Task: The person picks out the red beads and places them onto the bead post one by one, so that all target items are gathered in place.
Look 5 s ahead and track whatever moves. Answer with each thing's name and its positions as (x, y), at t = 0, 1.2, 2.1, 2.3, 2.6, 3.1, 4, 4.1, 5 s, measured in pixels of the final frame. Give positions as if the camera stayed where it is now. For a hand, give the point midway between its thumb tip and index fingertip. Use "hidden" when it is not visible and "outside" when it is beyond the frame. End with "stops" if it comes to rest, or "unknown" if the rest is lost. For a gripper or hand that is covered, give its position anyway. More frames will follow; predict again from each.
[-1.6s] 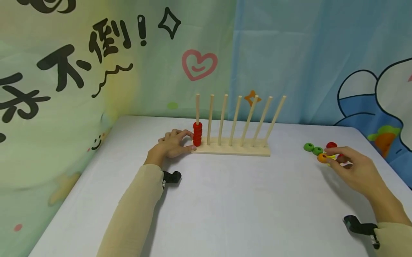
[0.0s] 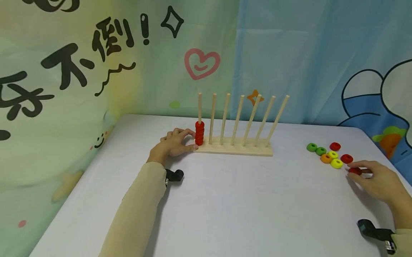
red bead: (355, 171) (339, 157) (306, 133) (297, 133) (287, 132) (271, 126) (245, 123) (242, 122) (222, 109)
right hand: (351, 171) (333, 156) (303, 133) (297, 132) (286, 131) (269, 124) (245, 125) (242, 123) (224, 111)

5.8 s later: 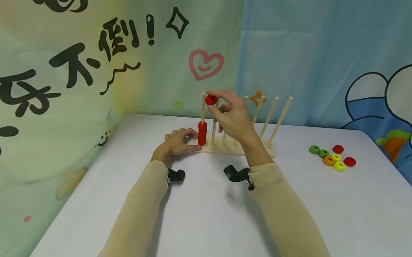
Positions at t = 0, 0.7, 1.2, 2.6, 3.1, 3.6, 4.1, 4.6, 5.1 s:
red bead: (211, 100) (207, 93) (203, 120) stops
right hand: (212, 102) (208, 94) (207, 95) (236, 134) (257, 138) (274, 135) (291, 138) (309, 143) (324, 151)

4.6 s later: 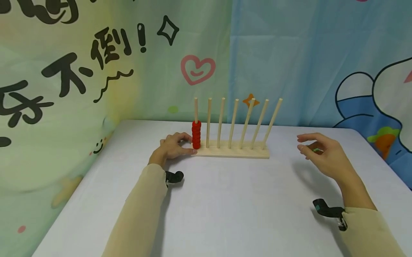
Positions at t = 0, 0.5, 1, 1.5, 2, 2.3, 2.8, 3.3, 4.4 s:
red bead: (340, 160) (340, 160) (340, 160) (340, 160) (342, 160) (344, 165) (346, 164) (349, 160) (319, 143)
right hand: (300, 142) (316, 150) (332, 151) (339, 152) (342, 160) (344, 164) (346, 162) (343, 157) (318, 141)

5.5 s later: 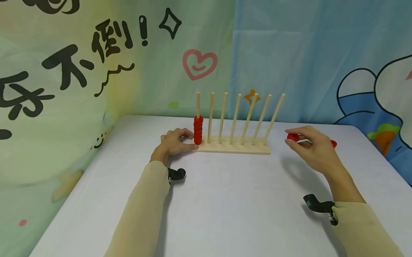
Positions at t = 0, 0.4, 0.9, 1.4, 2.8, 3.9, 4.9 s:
red bead: (293, 137) (281, 137) (267, 141) (253, 141) (228, 130) (204, 114) (200, 92)
right hand: (289, 137) (277, 136) (264, 142) (253, 142) (228, 131) (207, 115) (201, 94)

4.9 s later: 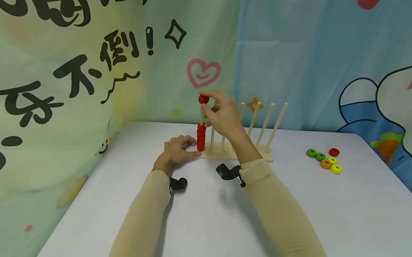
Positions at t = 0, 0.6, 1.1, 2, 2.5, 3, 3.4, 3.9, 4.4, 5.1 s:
red bead: (203, 99) (201, 120) stops
right hand: (205, 102) (211, 110) (226, 120) (251, 136) (270, 138) (285, 136) (297, 138) (310, 137) (323, 138) (332, 147)

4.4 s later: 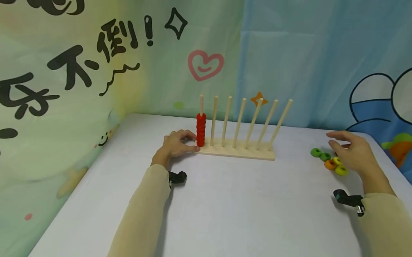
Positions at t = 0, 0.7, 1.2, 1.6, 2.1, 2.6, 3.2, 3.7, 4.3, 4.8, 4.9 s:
red bead: hidden (339, 152) (345, 154) (347, 155) (343, 150) (338, 144) (326, 141) (310, 140) (299, 136) (290, 135) (288, 133)
right hand: (330, 138) (339, 147) (347, 154) (347, 155) (345, 144) (336, 144) (322, 138) (310, 139) (297, 136) (288, 136) (286, 135)

